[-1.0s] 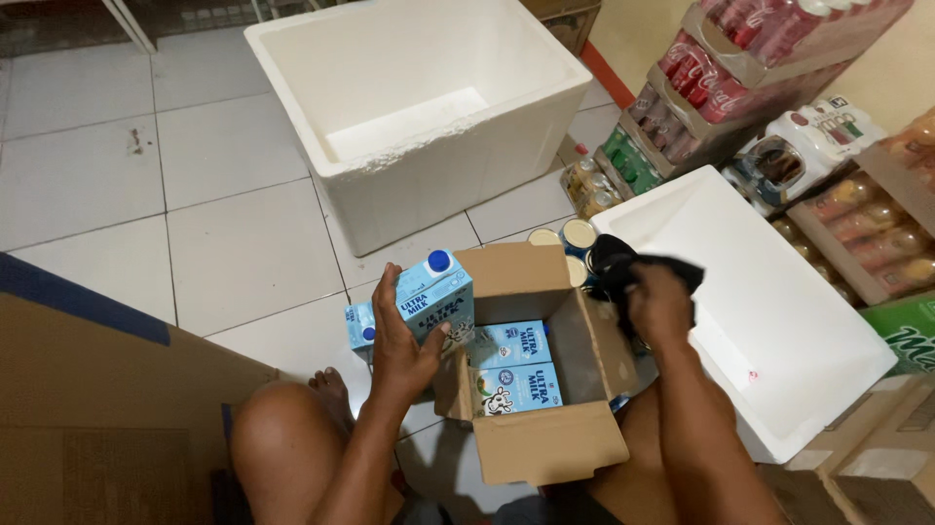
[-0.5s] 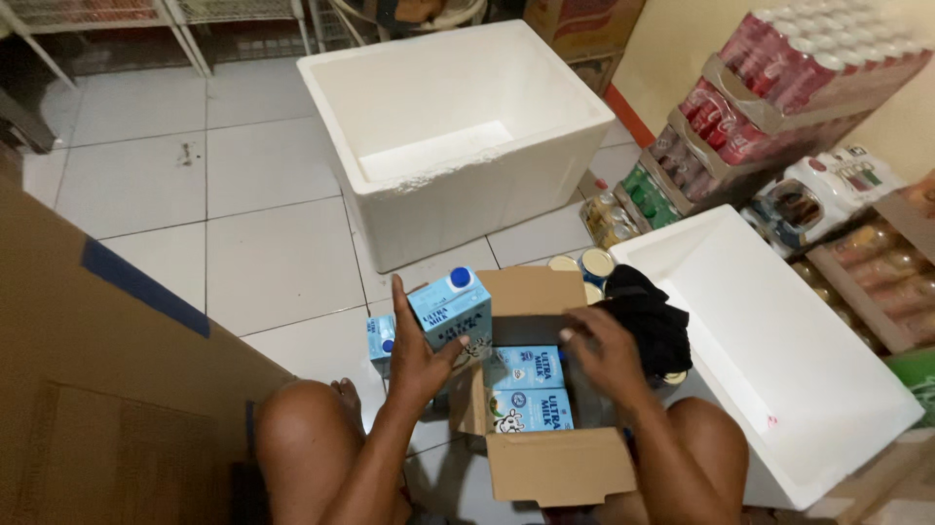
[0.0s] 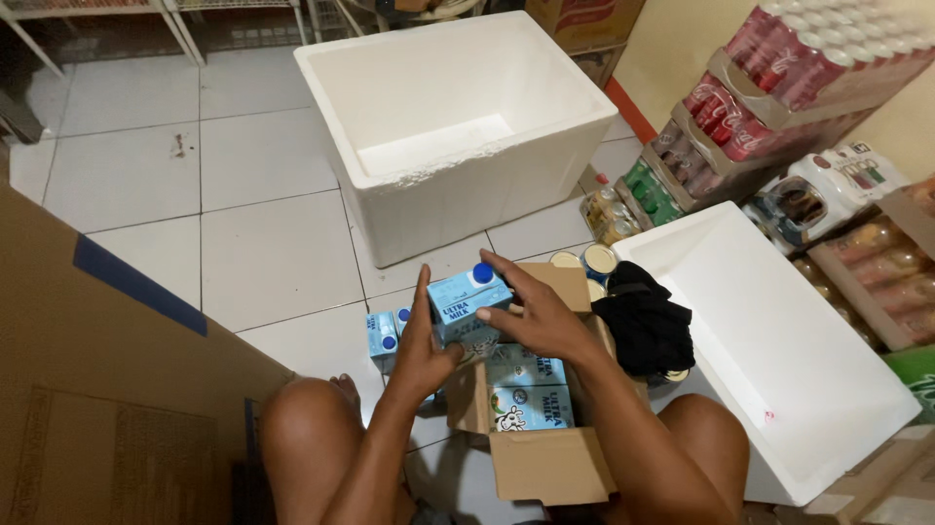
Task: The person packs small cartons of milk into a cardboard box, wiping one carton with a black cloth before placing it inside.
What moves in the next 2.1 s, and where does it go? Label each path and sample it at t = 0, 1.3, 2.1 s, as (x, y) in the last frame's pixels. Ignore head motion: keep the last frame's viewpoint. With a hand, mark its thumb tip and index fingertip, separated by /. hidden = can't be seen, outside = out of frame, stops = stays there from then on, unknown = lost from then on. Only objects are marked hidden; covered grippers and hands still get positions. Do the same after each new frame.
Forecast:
light blue Ultra Milk carton: (470, 311) (524, 381) (552, 364)
left hand: (460, 347)/(424, 262) (489, 406)/(511, 344) (523, 395)/(535, 334)
right hand: (481, 311)/(484, 247) (549, 429)/(552, 348) (581, 397)/(571, 331)

